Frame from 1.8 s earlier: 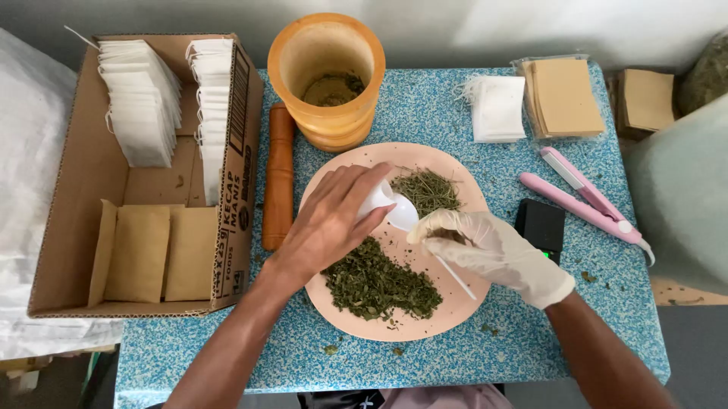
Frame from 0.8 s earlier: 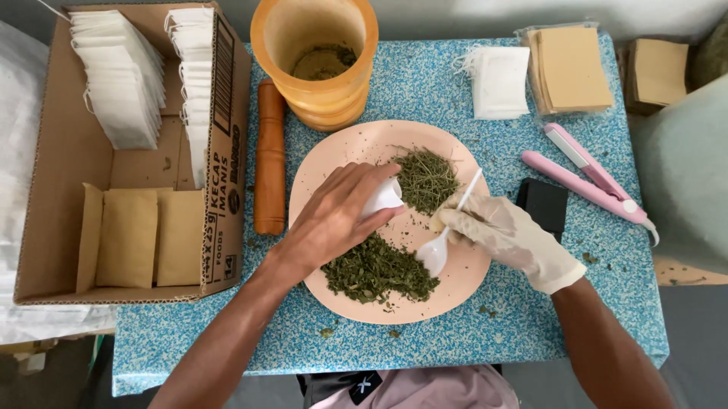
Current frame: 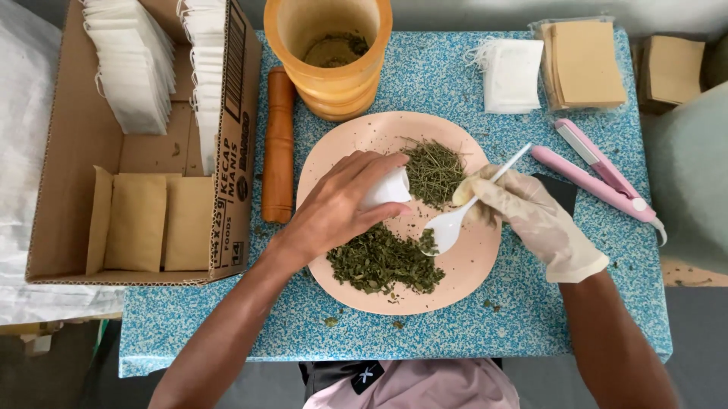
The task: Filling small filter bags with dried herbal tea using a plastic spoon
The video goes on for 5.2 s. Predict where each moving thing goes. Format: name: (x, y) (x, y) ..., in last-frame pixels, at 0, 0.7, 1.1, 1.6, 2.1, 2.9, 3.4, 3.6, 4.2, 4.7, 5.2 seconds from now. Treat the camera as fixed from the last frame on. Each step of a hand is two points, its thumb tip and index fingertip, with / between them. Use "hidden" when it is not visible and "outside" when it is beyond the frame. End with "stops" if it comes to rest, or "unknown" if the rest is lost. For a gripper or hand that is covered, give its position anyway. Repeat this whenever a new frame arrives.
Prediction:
white plastic spoon: (471, 204) (465, 167) (447, 201) (445, 229) (453, 225) (454, 202) (453, 207) (464, 201) (480, 171) (455, 192) (471, 202)
white filter bag: (389, 189) (398, 199) (399, 196) (388, 186) (389, 188) (391, 192) (391, 191) (392, 192) (404, 205) (406, 200) (395, 190)
left hand: (401, 208)/(410, 154) (412, 218)/(419, 169) (416, 216)/(418, 162) (402, 206)/(405, 152) (404, 207)/(408, 154) (407, 211)/(411, 163) (407, 211)/(412, 157) (409, 214)/(412, 161) (418, 227)/(423, 174) (420, 223)/(422, 167) (412, 210)/(413, 156)
right hand: (474, 182)/(461, 199) (466, 158)/(454, 161) (442, 186)/(435, 192) (450, 202)/(440, 209) (452, 216)/(441, 221) (451, 185)/(443, 198) (452, 188)/(444, 198) (469, 177)/(452, 191) (488, 156)/(475, 163) (453, 186)/(438, 178) (465, 181)/(459, 195)

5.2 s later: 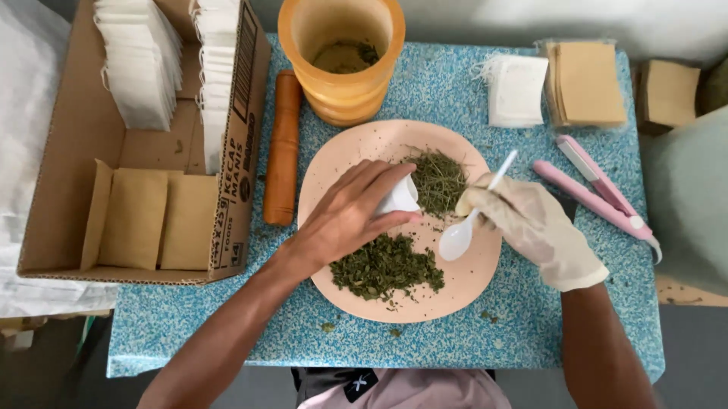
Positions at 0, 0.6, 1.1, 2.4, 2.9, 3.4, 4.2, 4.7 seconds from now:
white plastic spoon: (474, 212) (446, 232) (454, 224) (478, 198) (480, 194) (459, 237) (443, 211) (448, 224)
white filter bag: (399, 197) (401, 199) (397, 197) (412, 228) (409, 217) (407, 211) (388, 191) (390, 195)
left hand: (416, 218)/(419, 164) (418, 222)/(421, 169) (408, 215)/(417, 166) (416, 251)/(441, 191) (421, 241)/(432, 177) (424, 230)/(431, 160) (406, 203)/(409, 163) (404, 214)/(412, 159)
right hand: (470, 191)/(462, 205) (444, 203)/(440, 222) (455, 200)/(443, 217) (490, 173)/(474, 190) (472, 185)/(463, 193) (453, 231)/(445, 221) (453, 209)/(438, 205) (452, 211)/(437, 212)

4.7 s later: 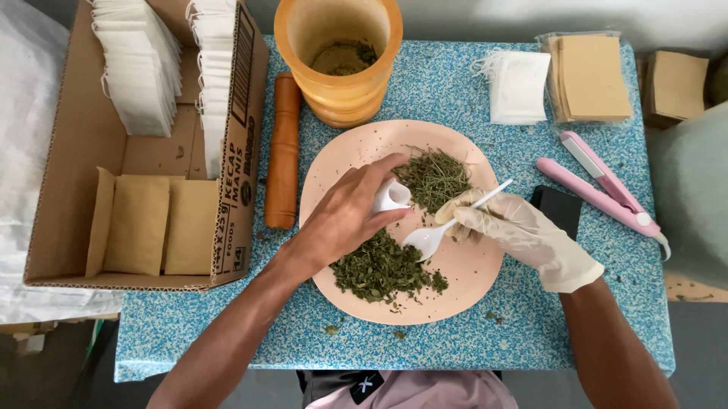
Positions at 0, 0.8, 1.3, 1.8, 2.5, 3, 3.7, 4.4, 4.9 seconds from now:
white plastic spoon: (450, 224) (490, 174) (451, 208) (467, 230) (460, 223) (452, 238) (475, 231) (465, 234) (451, 235)
white filter bag: (391, 197) (403, 208) (405, 205) (400, 197) (402, 192) (404, 194) stops
left hand: (406, 215)/(412, 160) (418, 234)/(419, 160) (422, 237)/(415, 158) (420, 221)/(408, 170) (414, 212)/(415, 165) stops
right hand: (455, 211)/(440, 212) (512, 161)/(490, 166) (449, 210)/(431, 197) (467, 239)/(454, 208) (458, 212)/(443, 216) (452, 227)/(438, 228) (470, 212)/(464, 221) (468, 211)/(453, 222) (452, 222)/(436, 227)

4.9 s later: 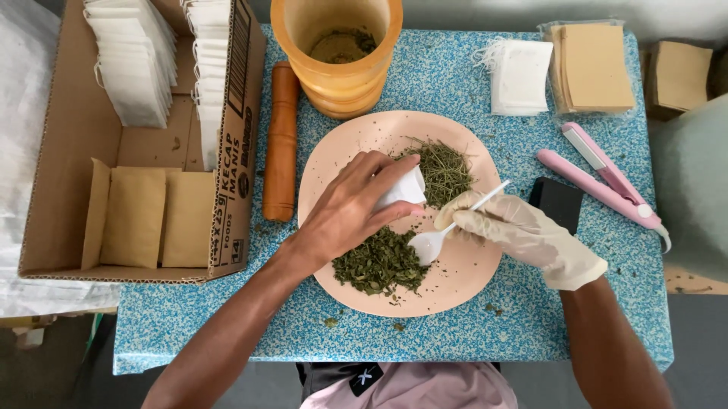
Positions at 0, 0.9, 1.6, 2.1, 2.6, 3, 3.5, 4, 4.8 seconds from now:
white plastic spoon: (452, 226) (490, 198) (490, 181) (470, 218) (435, 209) (436, 214) (436, 180) (411, 178) (463, 194)
white filter bag: (405, 189) (403, 191) (408, 197) (408, 190) (389, 176) (390, 176) (371, 161) (373, 158) (378, 166)
left hand: (412, 208)/(420, 159) (414, 215)/(416, 162) (417, 222)/(424, 169) (421, 215)/(421, 161) (407, 198)/(401, 145) (410, 199)/(404, 147) (390, 182)/(381, 127) (393, 179)/(381, 127) (395, 186)/(391, 133)
right hand: (452, 213)/(437, 218) (508, 183)/(484, 192) (492, 184)/(473, 180) (459, 220)/(455, 206) (444, 206)/(426, 211) (438, 212)/(424, 211) (442, 200)/(433, 187) (411, 188)/(401, 173) (467, 190)/(453, 184)

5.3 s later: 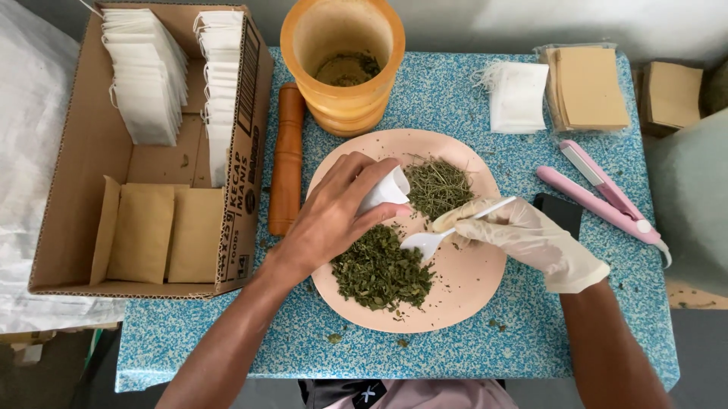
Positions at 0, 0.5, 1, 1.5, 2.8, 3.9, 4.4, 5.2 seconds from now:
white plastic spoon: (452, 229) (477, 219) (490, 190) (455, 220) (439, 238) (445, 238) (472, 230) (496, 197)
white filter bag: (389, 190) (392, 198) (407, 216) (406, 212) (395, 196) (396, 198) (396, 203) (405, 217)
left hand: (405, 210)/(403, 163) (405, 223)/(402, 173) (417, 243)/(419, 189) (420, 238)/(416, 183) (410, 216)/(411, 168) (410, 218)/(411, 171) (408, 222)/(414, 173) (416, 249)/(415, 190)
right hand: (450, 225)/(435, 219) (492, 211)/(469, 214) (502, 184)/(482, 184) (448, 228)/(435, 212) (444, 234)/(423, 233) (443, 222)/(429, 229) (480, 210)/(458, 218) (508, 191)/(488, 192)

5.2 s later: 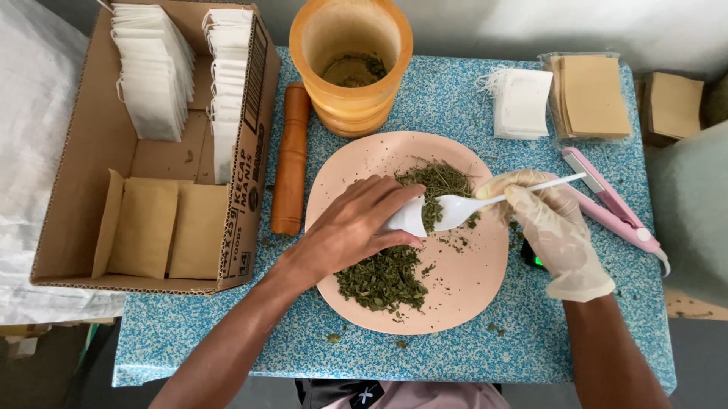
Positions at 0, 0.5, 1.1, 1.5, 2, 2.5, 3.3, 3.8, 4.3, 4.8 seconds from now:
white plastic spoon: (498, 199) (456, 220) (468, 203) (436, 220) (424, 239) (432, 235) (453, 233) (451, 236) (435, 239) (438, 236)
white filter bag: (407, 217) (411, 214) (389, 189) stops
left hand: (418, 248)/(419, 190) (423, 243)/(423, 183) (408, 213)/(408, 160) (409, 211)/(410, 165) stops
right hand: (511, 194)/(490, 194) (455, 219)/(441, 210) (481, 201)/(458, 200) (438, 226)/(424, 213) (421, 255)/(414, 228) (431, 241)/(423, 219) (459, 227)/(441, 226) (454, 227)/(441, 228) (431, 230)/(415, 232) (443, 227)/(425, 229)

